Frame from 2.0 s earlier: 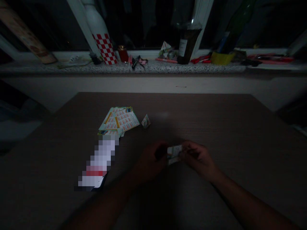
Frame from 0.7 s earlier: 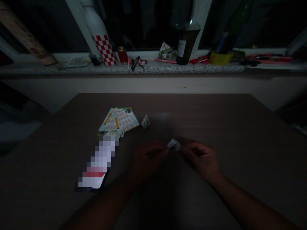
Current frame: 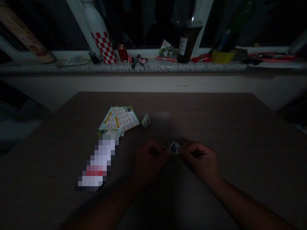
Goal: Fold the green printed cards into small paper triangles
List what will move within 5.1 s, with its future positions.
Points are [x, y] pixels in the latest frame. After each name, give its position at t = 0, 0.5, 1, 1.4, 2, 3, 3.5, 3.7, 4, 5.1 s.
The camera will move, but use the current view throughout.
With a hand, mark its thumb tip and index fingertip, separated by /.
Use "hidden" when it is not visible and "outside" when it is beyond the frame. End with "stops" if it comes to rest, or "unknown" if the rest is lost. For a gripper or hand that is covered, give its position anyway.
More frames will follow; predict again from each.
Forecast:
green printed card being folded: [175, 148] [175, 149] [181, 151] [182, 150] [182, 150] [172, 151] [171, 152] [169, 149] [170, 149] [174, 147]
left hand: [170, 150]/[164, 155] [170, 152]/[164, 153] [173, 153]/[166, 155] [177, 155]/[169, 151] [175, 155]/[172, 160] [173, 157]/[174, 165] [171, 157]/[170, 164] [168, 154]/[167, 162] [171, 153]/[170, 161] [171, 153]/[173, 146]
right hand: [180, 149]/[184, 155] [180, 149]/[187, 153] [178, 156]/[184, 167] [180, 154]/[184, 167] [180, 155]/[183, 168] [176, 156]/[174, 170] [183, 152]/[178, 169] [186, 152]/[178, 153] [179, 155]/[177, 151] [178, 152]/[176, 147]

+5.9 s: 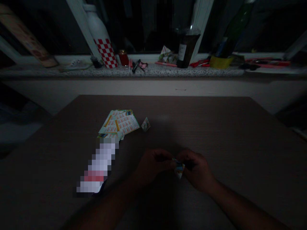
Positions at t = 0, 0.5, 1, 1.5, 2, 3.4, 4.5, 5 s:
green printed card being folded: [179, 168] [179, 168] [174, 159] [177, 160] [179, 166] [179, 173] [173, 173] [174, 174]
left hand: [178, 165]/[174, 161] [177, 162]/[175, 164] [173, 153]/[170, 158] [176, 163]/[173, 162] [179, 171]/[179, 162] [176, 165]/[170, 178] [174, 161]/[170, 173] [175, 163]/[170, 175]
right hand: [176, 165]/[177, 164] [173, 168]/[179, 168] [174, 165]/[172, 168] [181, 159]/[181, 171] [180, 168]/[180, 174] [178, 162]/[183, 178] [174, 167]/[182, 179] [175, 171]/[183, 183]

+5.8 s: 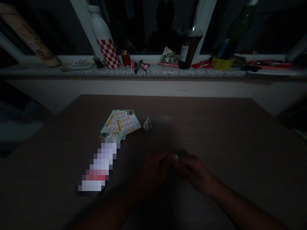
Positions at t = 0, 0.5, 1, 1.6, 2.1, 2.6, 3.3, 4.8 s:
green printed card being folded: [176, 160] [175, 161] [176, 160] [172, 167] [173, 167] [174, 166] [174, 156] [174, 163]
left hand: [173, 155]/[171, 167] [173, 154]/[170, 167] [176, 161]/[171, 172] [175, 153]/[176, 172] [175, 154]/[173, 170] [174, 152]/[172, 169] [169, 149]/[168, 166] [170, 155]/[171, 159]
right hand: [175, 163]/[182, 176] [175, 163]/[182, 178] [176, 164]/[185, 178] [176, 164]/[178, 180] [177, 167]/[175, 179] [176, 165]/[176, 178] [179, 158]/[179, 167] [178, 154]/[178, 160]

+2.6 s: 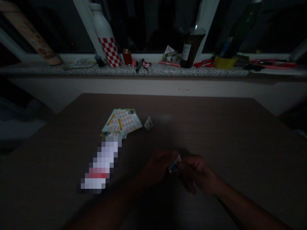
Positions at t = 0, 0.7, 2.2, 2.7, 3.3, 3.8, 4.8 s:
green printed card being folded: [175, 165] [175, 155] [175, 162] [181, 153] [189, 161] [183, 169] [181, 166]
left hand: [176, 151]/[173, 169] [170, 148]/[169, 165] [172, 154]/[172, 159] [170, 157]/[169, 160] [187, 180]/[184, 184] [182, 162]/[180, 169] [180, 160]/[179, 168]
right hand: [178, 165]/[177, 177] [181, 158]/[181, 166] [180, 154]/[179, 160] [192, 142]/[190, 146] [193, 144]/[191, 147] [184, 150]/[184, 150] [185, 155]/[185, 172]

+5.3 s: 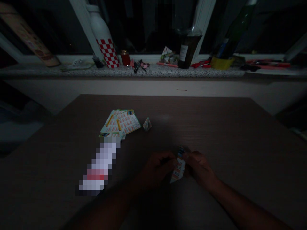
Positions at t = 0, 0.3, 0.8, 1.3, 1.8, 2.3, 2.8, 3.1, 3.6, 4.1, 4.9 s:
green printed card being folded: [179, 167] [169, 159] [172, 159] [174, 158] [175, 160] [175, 159] [175, 159] [177, 160] [175, 162] [172, 155] [175, 153]
left hand: [178, 161]/[177, 168] [171, 155]/[170, 164] [173, 163]/[176, 157] [172, 159]/[177, 163] [173, 161]/[177, 169] [169, 157]/[170, 159] [174, 161]/[175, 164] [175, 161]/[177, 165] [176, 161]/[174, 164] [173, 156]/[172, 159] [169, 151]/[172, 151]
right hand: [185, 153]/[185, 172] [181, 158]/[179, 146] [182, 161]/[178, 159] [181, 161]/[177, 161] [178, 164]/[176, 166] [181, 161]/[179, 161] [179, 162]/[175, 163] [179, 162]/[175, 162] [177, 162]/[171, 160] [176, 159]/[171, 158] [182, 155]/[175, 155]

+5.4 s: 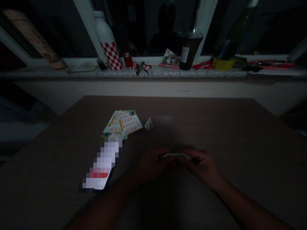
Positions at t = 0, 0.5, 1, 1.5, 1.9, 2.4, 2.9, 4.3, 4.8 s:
green printed card being folded: [176, 156] [179, 156] [178, 156] [179, 152] [179, 151] [176, 149] [173, 151] [172, 150] [165, 143]
left hand: [175, 157]/[175, 164] [175, 163]/[176, 156] [177, 164]/[179, 153] [177, 161]/[177, 154] [177, 161]/[177, 156] [174, 157]/[175, 153] [171, 154]/[172, 156] [175, 153]/[172, 154] [164, 142]/[164, 148]
right hand: [179, 157]/[174, 159] [178, 157]/[180, 164] [178, 155]/[180, 162] [178, 157]/[181, 164] [179, 157]/[180, 163] [177, 153]/[176, 156] [178, 155]/[176, 156] [174, 159]/[169, 150] [166, 147]/[163, 146]

